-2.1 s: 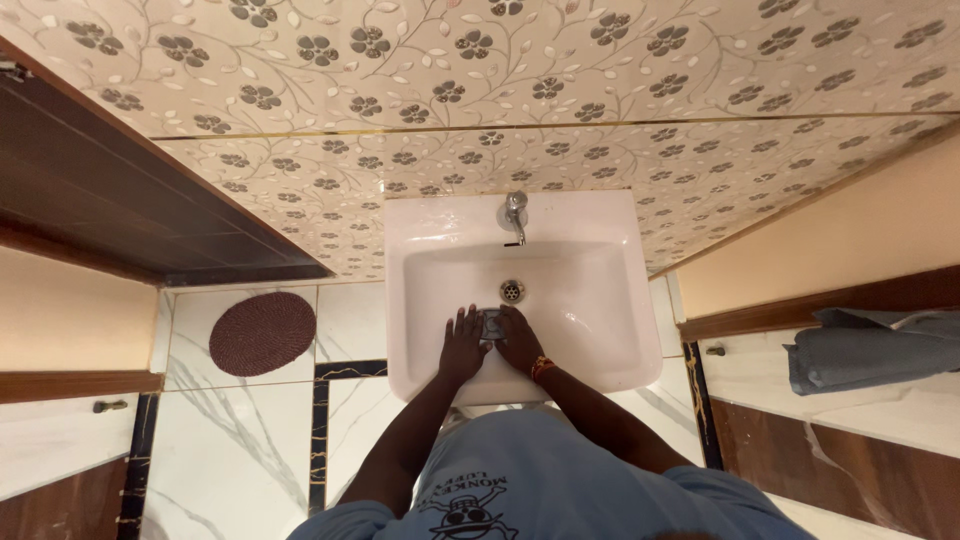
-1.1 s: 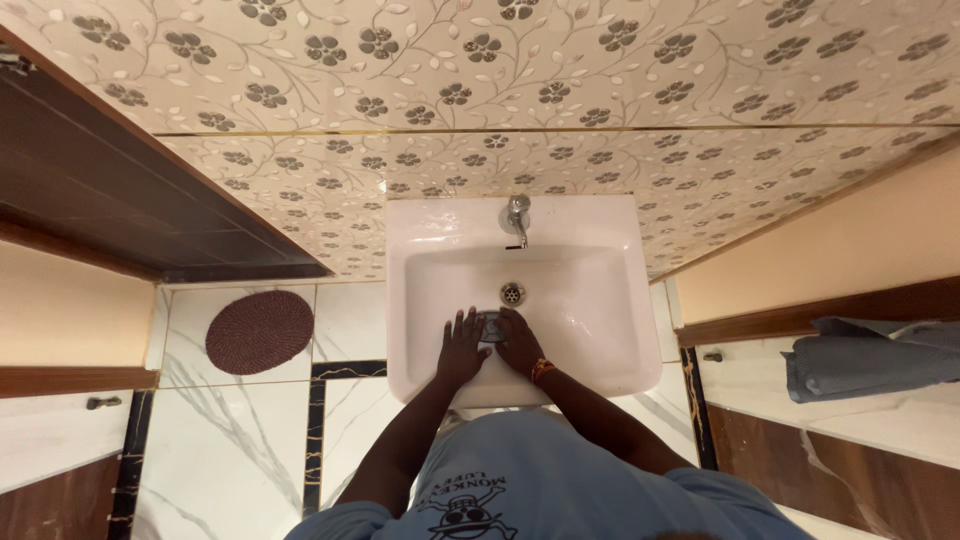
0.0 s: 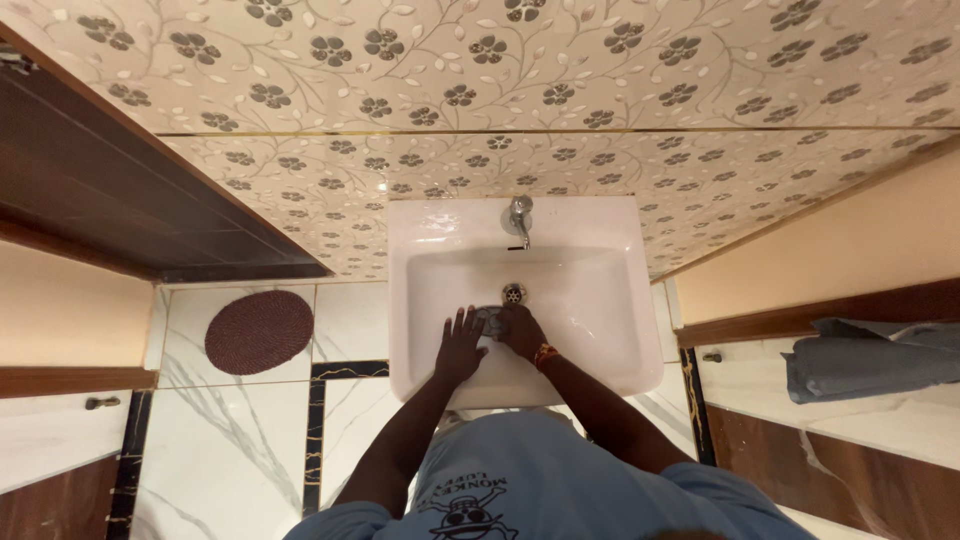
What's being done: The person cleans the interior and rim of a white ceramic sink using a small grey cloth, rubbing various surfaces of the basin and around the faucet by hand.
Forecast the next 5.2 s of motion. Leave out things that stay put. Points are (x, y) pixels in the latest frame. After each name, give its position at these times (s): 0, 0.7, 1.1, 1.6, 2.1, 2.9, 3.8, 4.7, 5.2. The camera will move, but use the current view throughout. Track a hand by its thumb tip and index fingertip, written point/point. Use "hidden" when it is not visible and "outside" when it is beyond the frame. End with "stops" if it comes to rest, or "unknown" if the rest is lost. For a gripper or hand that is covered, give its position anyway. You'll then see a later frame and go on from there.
small grey cloth: (490, 321) (493, 327) (490, 331) (482, 329) (448, 310) (513, 236) (446, 248) (450, 271) (450, 271)
left hand: (487, 351)/(482, 314) (488, 348)/(483, 312) (489, 348)/(480, 313) (475, 334)/(472, 306) (458, 295)/(445, 262) (462, 291)/(443, 259) (465, 292)/(443, 258) (461, 291)/(444, 258) (456, 277)/(435, 236)
right hand: (492, 338)/(495, 313) (492, 336)/(499, 312) (492, 335)/(500, 313) (482, 339)/(495, 317) (471, 332)/(472, 303) (559, 252)/(562, 245) (482, 274)/(489, 254) (484, 299)/(502, 267) (466, 293)/(480, 245)

